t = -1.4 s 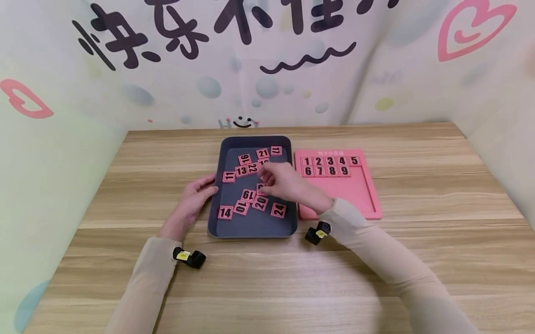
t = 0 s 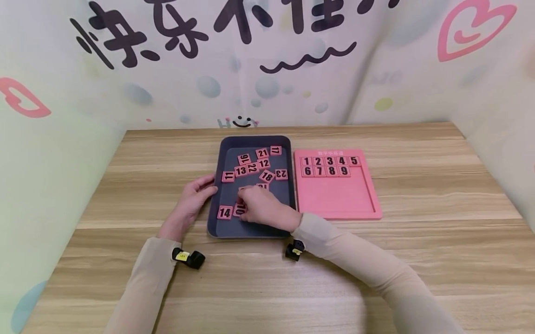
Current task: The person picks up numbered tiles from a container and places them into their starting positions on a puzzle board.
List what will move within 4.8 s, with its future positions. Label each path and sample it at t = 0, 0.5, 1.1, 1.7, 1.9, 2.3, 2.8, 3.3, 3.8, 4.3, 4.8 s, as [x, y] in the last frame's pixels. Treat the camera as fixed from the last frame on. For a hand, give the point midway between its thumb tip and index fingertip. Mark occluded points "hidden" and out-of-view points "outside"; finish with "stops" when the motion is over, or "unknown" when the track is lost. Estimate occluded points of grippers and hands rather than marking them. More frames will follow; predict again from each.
pink number 10 tile: [240, 210] [251, 200] [305, 184] [349, 187] [351, 190] [351, 190] [358, 187] [358, 178] [358, 174] [357, 169] [357, 169]
right hand: [238, 211] [248, 201] [304, 185] [346, 189] [349, 191] [347, 189] [354, 190] [359, 181] [360, 178] [359, 175] [347, 169]

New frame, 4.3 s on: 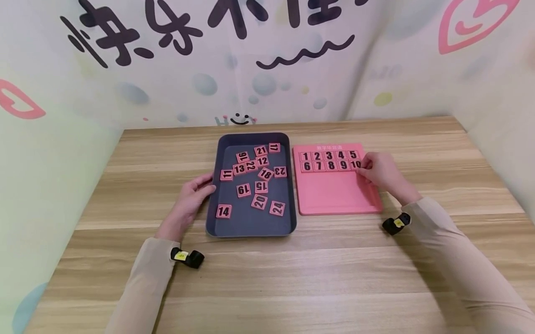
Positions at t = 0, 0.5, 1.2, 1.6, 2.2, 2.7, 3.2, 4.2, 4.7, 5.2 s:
pink number 11 tile: [227, 174] [227, 174] [227, 174] [227, 174] [226, 176] [227, 175] [260, 161] [314, 181] [309, 178] [307, 178]
right hand: [358, 171] [346, 165] [280, 161] [238, 163] [223, 174] [223, 174] [255, 163] [311, 183] [312, 184] [310, 175]

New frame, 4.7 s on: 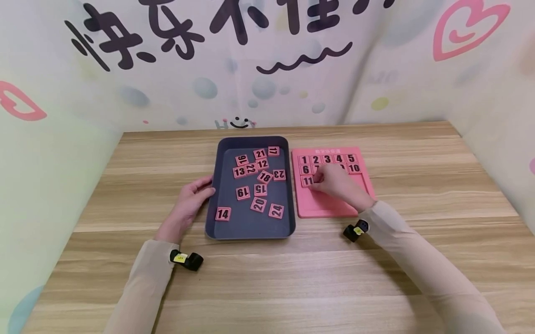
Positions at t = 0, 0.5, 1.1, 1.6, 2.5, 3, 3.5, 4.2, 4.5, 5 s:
pink number 12 tile: [262, 164] [262, 164] [262, 164] [261, 165] [260, 167] [263, 157] [290, 160] [319, 181] stops
right hand: [311, 187] [309, 177] [268, 155] [255, 159] [260, 167] [263, 159] [289, 161] [319, 183] stops

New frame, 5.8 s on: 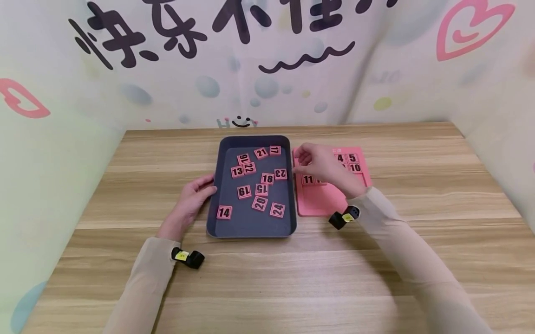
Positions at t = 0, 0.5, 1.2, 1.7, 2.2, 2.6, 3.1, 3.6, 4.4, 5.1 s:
right hand: [294, 165] [263, 160] [248, 159] [255, 155] [266, 141] [266, 142] [255, 149] [238, 161] [234, 172] [238, 167]

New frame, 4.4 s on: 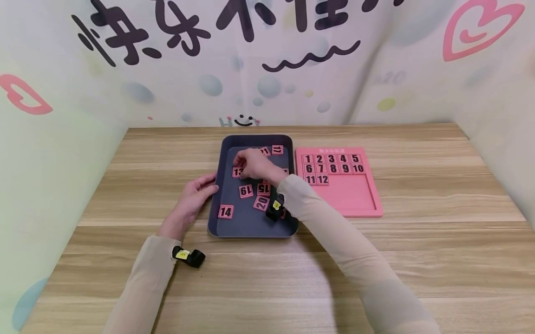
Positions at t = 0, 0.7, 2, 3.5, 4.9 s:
pink number 13 tile: [239, 172] [243, 167] [337, 178] hidden [335, 180]
right hand: [236, 171] [240, 166] [333, 179] [298, 176] [228, 205]

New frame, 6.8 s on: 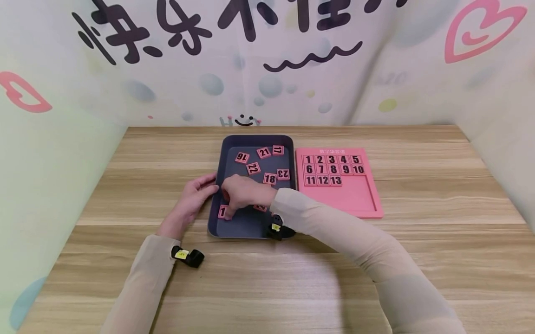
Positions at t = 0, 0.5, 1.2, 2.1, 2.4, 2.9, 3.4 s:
pink number 14 tile: [226, 212] [228, 203] [234, 190] [309, 170] [340, 173] [354, 183] [349, 181]
right hand: [225, 209] [227, 202] [237, 190] [313, 172] [344, 176] [356, 185] [352, 183]

